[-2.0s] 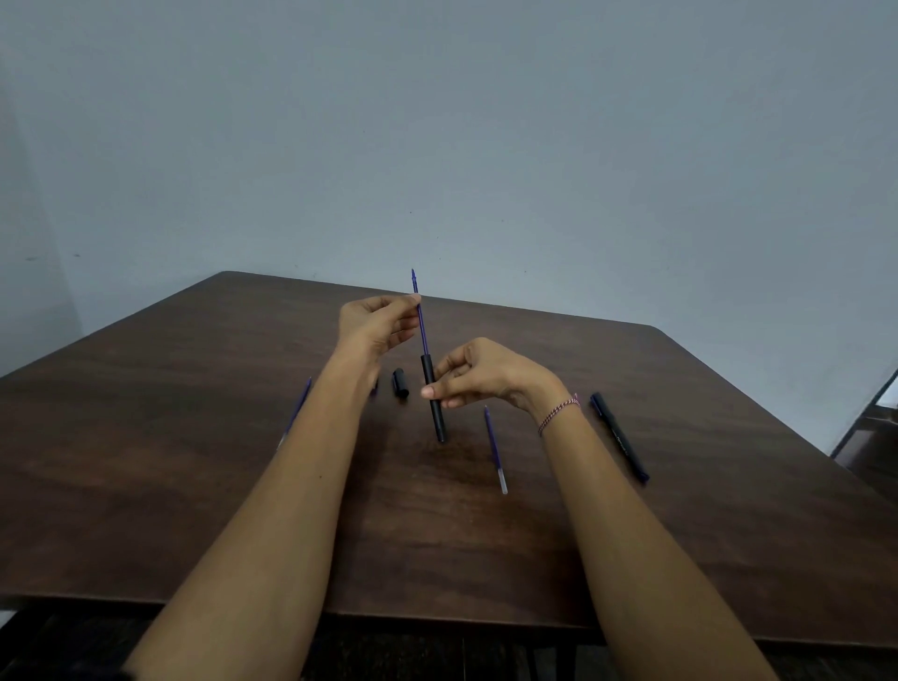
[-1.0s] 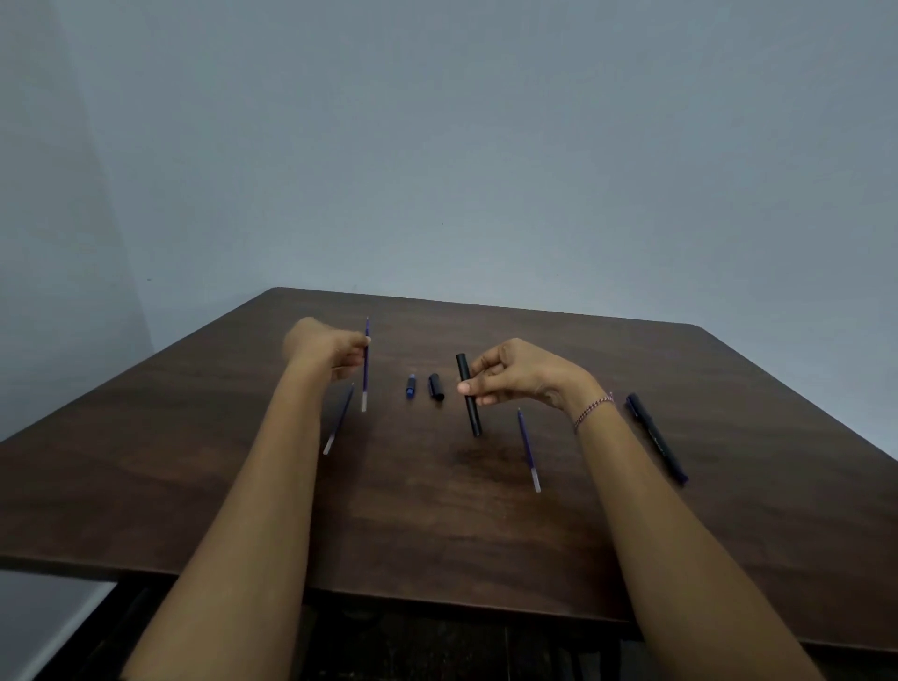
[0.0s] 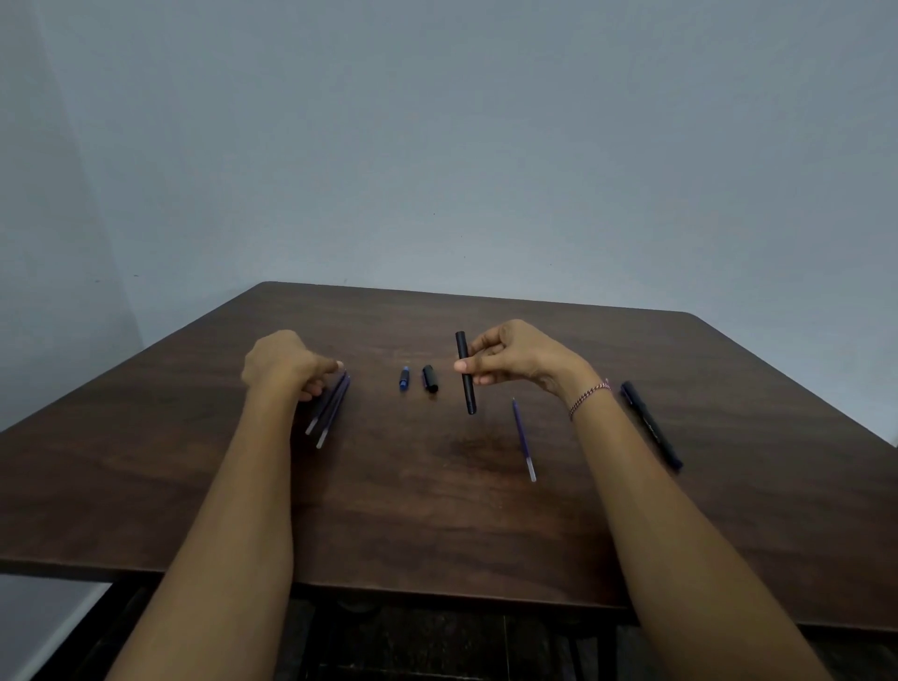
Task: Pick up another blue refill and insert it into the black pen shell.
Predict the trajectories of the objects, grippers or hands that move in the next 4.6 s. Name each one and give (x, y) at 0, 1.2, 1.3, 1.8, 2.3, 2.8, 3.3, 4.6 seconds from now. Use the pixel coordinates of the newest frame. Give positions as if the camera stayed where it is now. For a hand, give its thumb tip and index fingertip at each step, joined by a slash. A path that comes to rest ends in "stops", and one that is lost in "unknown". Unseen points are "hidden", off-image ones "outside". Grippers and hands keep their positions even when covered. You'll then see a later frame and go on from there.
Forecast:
black pen barrel: (466, 372) (475, 327) (472, 325) (475, 330) (478, 333) (480, 336) (481, 339) (481, 328)
blue pen refill: (523, 440) (523, 440) (523, 440) (523, 440) (544, 428) (527, 317) (546, 264) (502, 298)
left hand: (342, 364)/(324, 381) (483, 339)/(468, 323) (480, 338)/(466, 323) (483, 343)/(469, 330) (487, 347)/(473, 332) (488, 350)/(477, 335) (482, 357)/(477, 340) (479, 343)/(478, 326)
right hand: (453, 365)/(461, 356) (498, 318)/(511, 347) (502, 353)/(532, 374) (507, 407)/(530, 403) (514, 389)/(526, 392) (545, 274)/(547, 283) (585, 234)/(590, 244) (522, 274)/(523, 283)

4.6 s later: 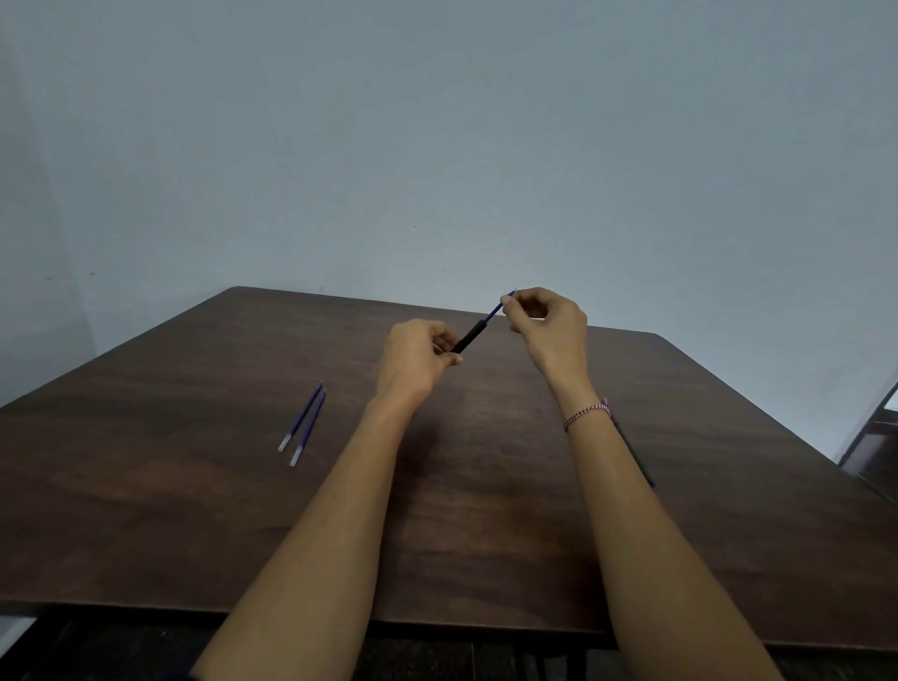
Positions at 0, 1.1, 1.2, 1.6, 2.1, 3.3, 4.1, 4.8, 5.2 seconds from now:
black pen barrel: (462, 345) (380, 313) (377, 312) (373, 316) (371, 316) (452, 348) stops
blue pen refill: (487, 319) (391, 279) (389, 280) (386, 285) (383, 285) (480, 328) stops
blue and black pen tip section: hidden (383, 399) (383, 399) hidden hidden (530, 291) (523, 293) (523, 293) (511, 298)
left hand: (460, 360)/(459, 343) (379, 325)/(376, 317) (377, 325)/(374, 315) (371, 327)/(370, 318) (371, 329)/(366, 321) (448, 358)/(447, 347) stops
right hand: (505, 294)/(506, 302) (414, 357)/(431, 364) (399, 362)/(422, 372) (389, 364)/(400, 362) (395, 367)/(400, 364) (528, 291)/(544, 275) (520, 295)/(534, 277) (524, 293)/(537, 278) (510, 298)/(522, 279)

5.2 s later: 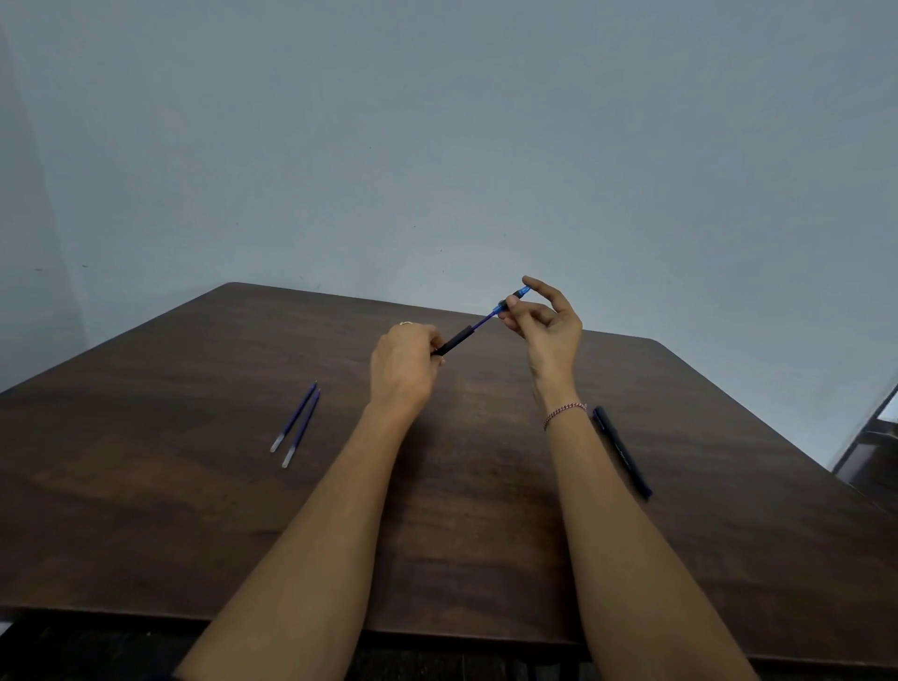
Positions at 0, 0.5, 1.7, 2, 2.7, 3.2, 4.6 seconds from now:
black pen barrel: (448, 345) (446, 346) (450, 344) (447, 343) (448, 346) (453, 347) (467, 347)
blue and black pen tip section: (511, 300) (509, 299) (487, 314) (483, 312) (485, 317) (490, 318) (498, 312)
left hand: (440, 357)/(441, 343) (440, 356)/(440, 342) (440, 355)/(442, 339) (438, 354)/(438, 337) (441, 357)/(441, 341) (447, 359)/(447, 344) (460, 363)/(459, 345)
right hand: (510, 300)/(522, 281) (503, 302)/(519, 280) (486, 313)/(492, 300) (486, 318)/(480, 298) (493, 313)/(483, 303) (501, 307)/(497, 293) (504, 309)/(501, 293)

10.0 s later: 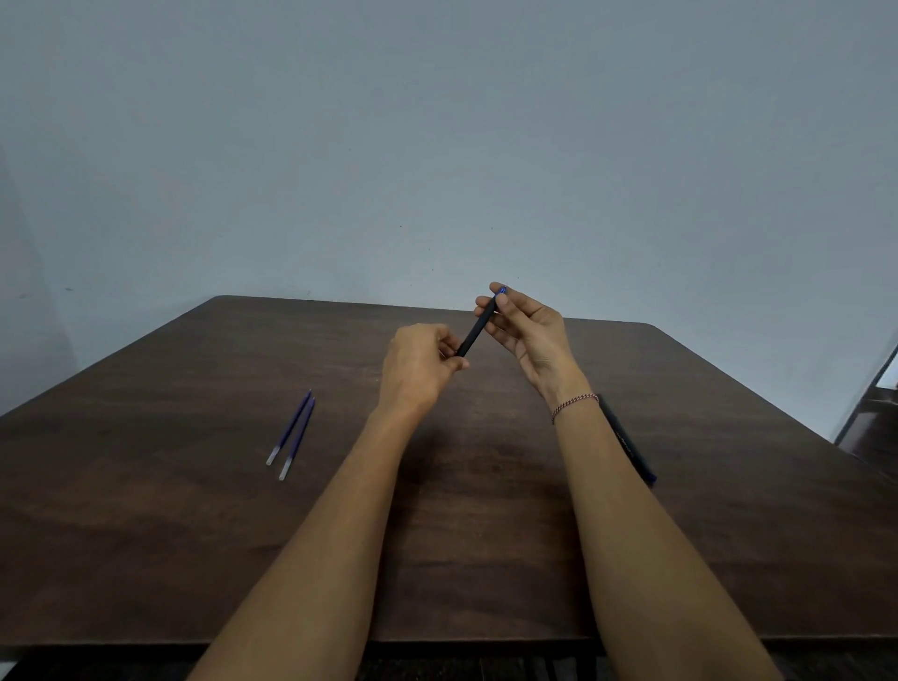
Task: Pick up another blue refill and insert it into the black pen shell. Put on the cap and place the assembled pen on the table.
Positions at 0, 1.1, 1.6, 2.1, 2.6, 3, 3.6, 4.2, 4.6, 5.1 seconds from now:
black pen barrel: (469, 341) (388, 318) (422, 331) (445, 349) (446, 348) (441, 338) (476, 349) (486, 364) (490, 361) (497, 363)
blue and black pen tip section: (495, 302) (394, 276) (437, 292) (472, 323) (476, 321) hidden hidden hidden hidden hidden
black pen cap: hidden hidden (467, 352) (506, 303) (497, 302) (474, 304) (513, 313) (505, 320) (512, 322) (511, 326)
left hand: (466, 363)/(457, 346) (393, 339)/(380, 332) (420, 353)/(408, 343) (435, 369)/(429, 355) (433, 367)/(429, 353) (429, 355)/(426, 344) (465, 381)/(466, 349) (484, 399)/(481, 358) (484, 393)/(483, 356) (498, 396)/(492, 360)
right hand: (496, 298)/(489, 288) (384, 394)/(393, 380) (463, 345)/(464, 336) (509, 305)/(519, 291) (499, 307)/(508, 288) (463, 317)/(477, 289) (497, 325)/(516, 299) (481, 331)/(508, 305) (491, 331)/(516, 309) (514, 310)/(512, 310)

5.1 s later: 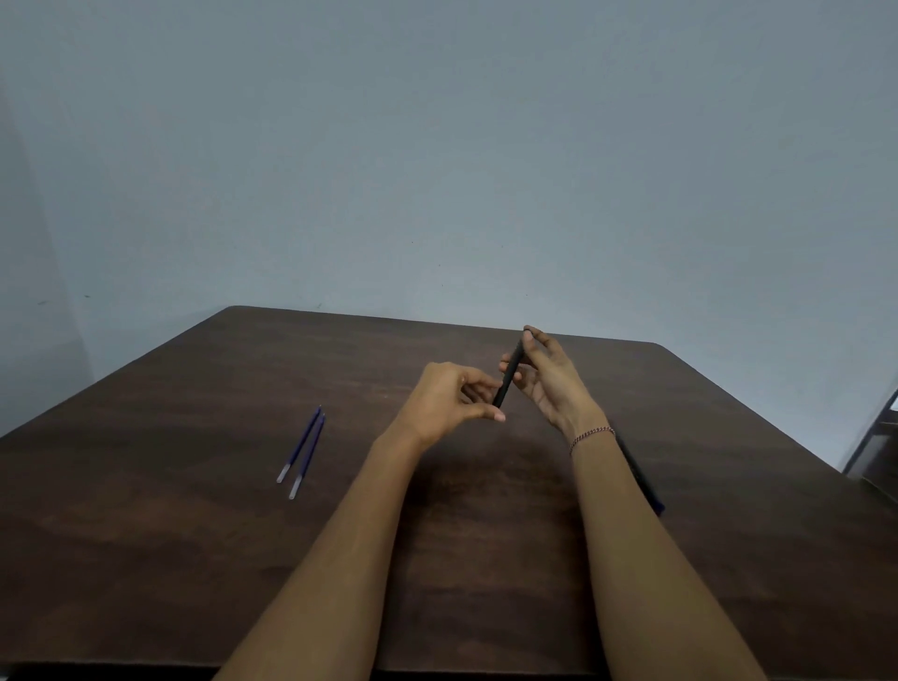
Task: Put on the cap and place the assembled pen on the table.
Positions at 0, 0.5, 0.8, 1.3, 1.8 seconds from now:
black pen barrel: (505, 386) (522, 426) (556, 439) (606, 469) (618, 469)
black pen cap: (521, 350) (514, 386) (548, 392) (590, 428) (602, 429)
left hand: (506, 420)/(501, 383) (543, 457)/(516, 363) (579, 475)/(526, 370) (649, 509)/(576, 396) (654, 512)/(598, 399)
right hand: (524, 333)/(522, 333) (532, 339)/(531, 364) (556, 340)/(548, 384) (583, 371)/(598, 409) (590, 377)/(607, 417)

